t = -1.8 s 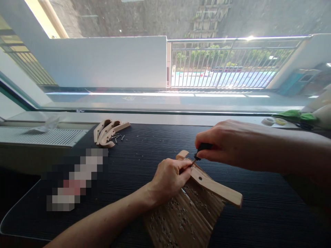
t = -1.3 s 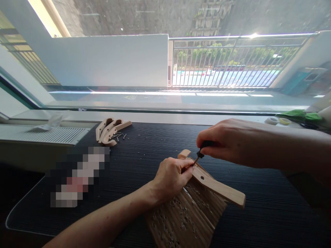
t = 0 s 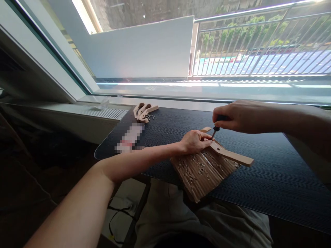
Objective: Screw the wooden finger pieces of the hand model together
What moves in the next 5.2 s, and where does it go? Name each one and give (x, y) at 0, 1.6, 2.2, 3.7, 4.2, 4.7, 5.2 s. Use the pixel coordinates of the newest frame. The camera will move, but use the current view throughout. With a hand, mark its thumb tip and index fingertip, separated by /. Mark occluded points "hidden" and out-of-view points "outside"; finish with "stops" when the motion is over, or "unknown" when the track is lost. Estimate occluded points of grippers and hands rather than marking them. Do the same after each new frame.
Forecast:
black-handled screwdriver: (217, 126) (219, 128) (244, 126) (218, 134) (218, 136) (215, 141) (215, 141)
long curved wooden finger piece: (227, 154) (226, 146) (227, 146) (226, 148) (225, 148) (220, 147) (211, 145)
brown corrugated cardboard pad: (203, 172) (204, 159) (202, 157) (216, 153) (215, 153) (212, 155) (206, 157)
small metal screw: hidden hidden (211, 135) (209, 141) (209, 141) (208, 141) (205, 142)
left hand: (212, 142)/(214, 141) (209, 138)/(212, 142) (205, 135)/(200, 138) (205, 144)/(214, 138) (203, 145)/(212, 136) (202, 145)/(210, 137) (200, 145)/(209, 139)
right hand: (217, 124)/(220, 127) (226, 120)/(224, 126) (244, 123)/(239, 120) (225, 127)/(221, 129) (223, 133)/(220, 131) (217, 135)/(213, 138) (208, 140)/(207, 146)

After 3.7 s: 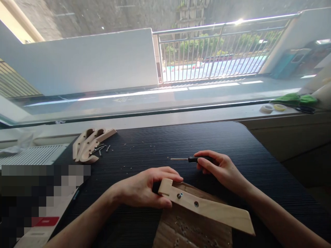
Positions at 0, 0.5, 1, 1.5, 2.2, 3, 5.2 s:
black-handled screwdriver: (193, 160) (194, 162) (193, 169) stops
long curved wooden finger piece: (206, 208) (205, 208) (196, 210) (181, 211) (175, 209) (173, 208) (185, 192)
brown corrugated cardboard pad: (192, 227) (191, 228) (185, 239) outside outside outside (192, 186)
small metal screw: (179, 196) (179, 196) (176, 198) (173, 202) (173, 200) (168, 202) (175, 193)
left hand: (172, 211)/(186, 184) (169, 212)/(183, 180) (167, 214)/(180, 184) (162, 217)/(178, 194) (163, 212)/(169, 203) (160, 214)/(169, 199) (170, 203)/(170, 187)
right hand: (198, 159)/(193, 157) (198, 165)/(194, 159) (187, 189)/(183, 191) (175, 202)/(177, 209) (178, 200)/(177, 207) (175, 204)/(175, 216) unknown

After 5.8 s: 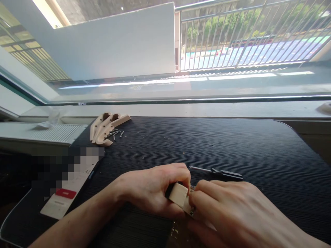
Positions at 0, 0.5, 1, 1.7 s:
long curved wooden finger piece: (186, 203) (186, 209) (194, 221) (194, 220)
brown corrugated cardboard pad: (182, 234) outside outside outside
left hand: (181, 219)/(187, 198) (177, 221)/(185, 201) (182, 224)/(195, 203) (185, 224)/(197, 206)
right hand: (196, 210)/(202, 216) (203, 219)/(201, 229) (203, 214)/(201, 230) (206, 224)/(201, 234)

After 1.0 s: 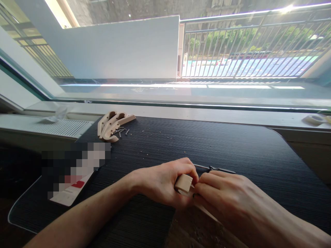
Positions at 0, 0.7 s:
brown corrugated cardboard pad: (199, 229) (200, 236)
right hand: (204, 195)/(202, 207) (207, 202)/(202, 209)

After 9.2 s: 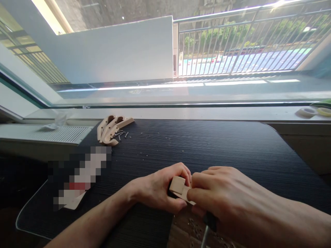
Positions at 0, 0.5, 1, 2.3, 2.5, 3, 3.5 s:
black-handled screwdriver: (209, 223) (211, 217) (238, 167) (258, 171) (260, 170) (212, 201) (193, 209)
long curved wooden finger piece: (186, 194) (191, 197) (220, 208) (220, 202) (219, 201) (202, 208) (186, 207)
brown corrugated cardboard pad: (197, 231) (199, 228) (204, 223) (207, 212) (206, 212) (193, 231) (188, 244)
small metal screw: (195, 192) (204, 180) (212, 170) (228, 172) (228, 171) (188, 196) hidden
left hand: (182, 208)/(190, 186) (184, 208)/(191, 186) (183, 209)/(189, 189) (181, 201)/(188, 186) (181, 201)/(187, 185) (175, 206)/(181, 190) (171, 213)/(178, 189)
right hand: (210, 207)/(203, 218) (206, 196)/(200, 210) (217, 168)/(217, 171) (232, 168)/(231, 172) (235, 167)/(234, 170) (203, 200)/(197, 207) (195, 203)/(188, 214)

